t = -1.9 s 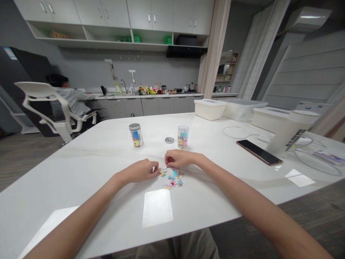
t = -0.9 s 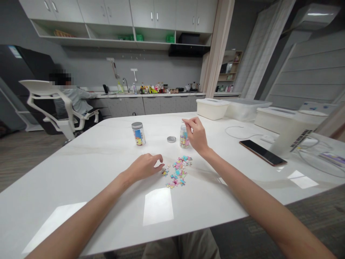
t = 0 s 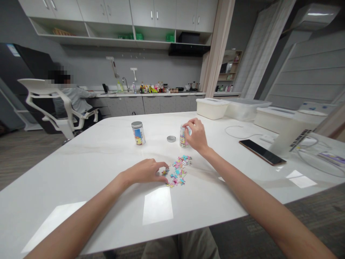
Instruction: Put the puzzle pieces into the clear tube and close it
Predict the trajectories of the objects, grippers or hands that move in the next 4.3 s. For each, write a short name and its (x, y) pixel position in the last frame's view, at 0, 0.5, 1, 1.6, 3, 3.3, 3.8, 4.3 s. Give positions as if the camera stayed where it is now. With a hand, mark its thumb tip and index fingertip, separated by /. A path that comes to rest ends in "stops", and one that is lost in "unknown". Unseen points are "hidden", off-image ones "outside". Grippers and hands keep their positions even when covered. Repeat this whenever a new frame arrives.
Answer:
left hand: (169, 180)/(168, 169) (163, 172)/(162, 167) (164, 173)/(162, 171) (161, 171)/(161, 170) (165, 173)/(168, 171) (164, 173)/(165, 172) (163, 171)/(164, 173) (160, 166)/(160, 170)
right hand: (186, 129)/(182, 128) (170, 176)/(167, 166) (170, 180)/(166, 167) (168, 172)/(169, 169) (189, 123)/(185, 123) (186, 128)/(184, 128) (171, 145)/(168, 145) (164, 169)/(165, 169)

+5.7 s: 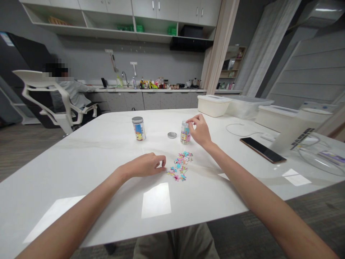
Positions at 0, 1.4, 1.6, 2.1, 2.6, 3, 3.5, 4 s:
clear plastic tube: (185, 133) (185, 133) (185, 133) (185, 132) (187, 130) (189, 130) (184, 136) (178, 138)
left hand: (165, 171)/(163, 168) (169, 172)/(170, 167) (166, 171)/(168, 171) (168, 173)/(170, 169) (170, 173)/(172, 172) (168, 171)/(169, 171) (167, 171)/(169, 169) (164, 171)/(164, 170)
right hand: (190, 123)/(186, 124) (191, 118)/(189, 119) (193, 121)/(190, 122) (188, 125)/(188, 125) (181, 129)/(187, 126) (182, 125)/(189, 124) (176, 131)/(183, 128) (172, 137)/(175, 131)

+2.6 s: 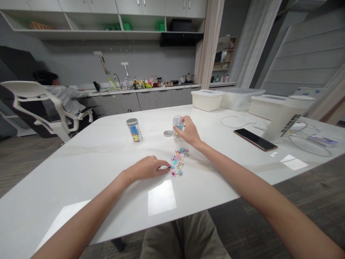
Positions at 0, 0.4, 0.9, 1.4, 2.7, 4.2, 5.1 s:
clear plastic tube: (178, 127) (179, 127) (175, 134) (170, 136) (167, 139) (163, 144) (174, 133)
left hand: (168, 169)/(170, 169) (165, 168)/(167, 168) (165, 168)/(167, 166) (162, 169)/(162, 167) (164, 156)/(164, 155) (156, 145)/(156, 146) (171, 174)/(173, 162)
right hand: (176, 127)/(180, 123) (176, 123)/(182, 121) (171, 129)/(177, 125) (167, 135)/(170, 129) (163, 138)/(166, 125) (158, 153)/(155, 138) (171, 131)/(172, 121)

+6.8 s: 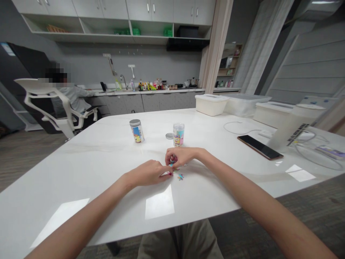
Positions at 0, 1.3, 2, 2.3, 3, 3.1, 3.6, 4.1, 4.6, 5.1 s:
clear plastic tube: (178, 135) (178, 135) (178, 135) (178, 135) (165, 143) (166, 146) (177, 133) stops
blue patterned puzzle piece: (181, 176) (181, 176) (181, 176) (181, 176) (181, 176) (181, 176) (181, 176) (180, 176) (172, 173) (172, 173)
left hand: (168, 175)/(169, 175) (162, 161)/(162, 163) (164, 164)/(164, 158) (165, 165)/(166, 163) (157, 147)/(156, 148) (157, 148)/(158, 149) (160, 156)/(162, 156) (174, 181)/(180, 175) (162, 168)/(162, 163) (159, 168)/(159, 167)
right hand: (172, 170)/(168, 167) (169, 167)/(166, 162) (184, 122)/(180, 121) (179, 127)/(179, 120) (166, 150)/(159, 137) (165, 152)/(158, 139) (175, 134)/(178, 120) (179, 162)/(175, 156) (177, 161)/(174, 160) (172, 160)/(170, 157)

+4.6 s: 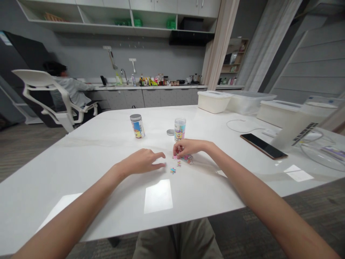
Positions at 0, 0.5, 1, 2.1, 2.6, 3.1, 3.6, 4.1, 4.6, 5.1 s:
clear plastic tube: (180, 130) (180, 130) (180, 130) (179, 130) (166, 139) (165, 144) (182, 126) (175, 131) (165, 139) (167, 137)
light pink puzzle piece: (175, 158) (171, 157) (171, 157) (171, 157) (171, 157) (171, 157) (171, 157) (166, 163) (157, 141) hidden
left hand: (163, 165)/(163, 159) (160, 164)/(159, 164) (162, 167)/(163, 164) (163, 167)/(163, 165) (158, 142)/(156, 143) (157, 141)/(160, 142) (168, 166)/(169, 154) (168, 165)/(167, 164) (158, 141)/(153, 143) (159, 143)/(159, 144)
right hand: (178, 158)/(175, 157) (174, 157)/(171, 154) (179, 123)/(179, 124) (176, 131)/(180, 116) (165, 145)/(162, 132) (164, 149)/(159, 136) (179, 122)/(188, 116) (170, 131)/(178, 120) (164, 148)/(162, 133) (163, 142)/(165, 125)

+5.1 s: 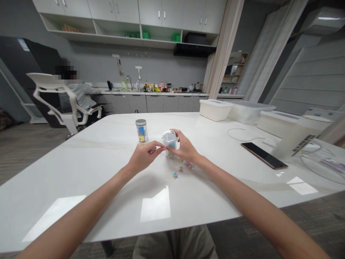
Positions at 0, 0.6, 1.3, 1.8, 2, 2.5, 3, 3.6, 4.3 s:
clear plastic tube: (170, 142) (186, 137) (187, 137) (187, 137) (187, 137) (187, 137) (187, 137) (187, 137) (180, 140)
blue patterned puzzle piece: (175, 176) (172, 176) (166, 171) (165, 170) (165, 167) (165, 159) hidden hidden hidden
yellow puzzle piece: hidden hidden (181, 159) (174, 164) (173, 166) (166, 158) (166, 155) hidden hidden
left hand: (164, 147)/(163, 149) (171, 178)/(171, 176) (163, 176)/(170, 173) (163, 175)/(167, 172) (163, 176)/(165, 174) (169, 160)/(163, 161) (168, 158)/(159, 151) (171, 167)/(168, 159) (174, 176)/(176, 174)
right hand: (166, 147)/(169, 131) (184, 136)/(189, 123) (183, 162)/(181, 158) (177, 165)/(176, 162) (175, 166)/(173, 164) (167, 164)/(165, 158) (166, 155)/(166, 153) (192, 126)/(187, 125) (177, 140)/(180, 126)

